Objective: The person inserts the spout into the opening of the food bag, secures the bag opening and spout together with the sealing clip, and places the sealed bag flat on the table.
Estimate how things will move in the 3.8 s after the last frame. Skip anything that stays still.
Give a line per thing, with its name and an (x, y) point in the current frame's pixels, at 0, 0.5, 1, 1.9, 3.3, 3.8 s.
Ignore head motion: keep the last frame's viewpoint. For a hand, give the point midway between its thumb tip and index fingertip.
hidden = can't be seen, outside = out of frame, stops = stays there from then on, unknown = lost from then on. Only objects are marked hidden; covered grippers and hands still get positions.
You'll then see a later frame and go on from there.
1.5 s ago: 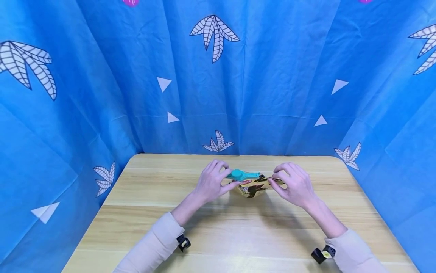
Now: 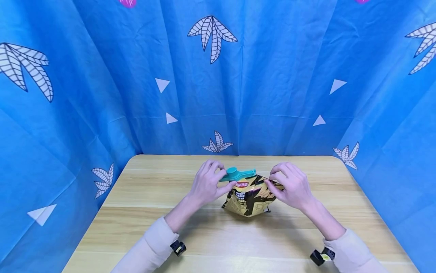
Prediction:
left hand: (229, 179) (226, 182) (228, 177) (228, 175) (227, 168) (228, 166)
right hand: (266, 180) (263, 181) (263, 177) (260, 176) (257, 169) (256, 167)

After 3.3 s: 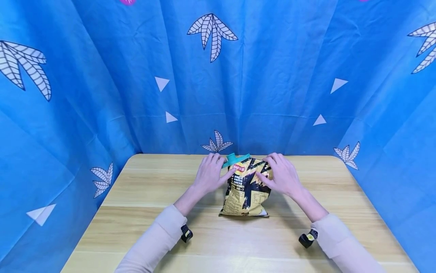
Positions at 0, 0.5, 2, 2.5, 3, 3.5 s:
right hand: (257, 167) (256, 165) (252, 169) (250, 172) (250, 173) (249, 176)

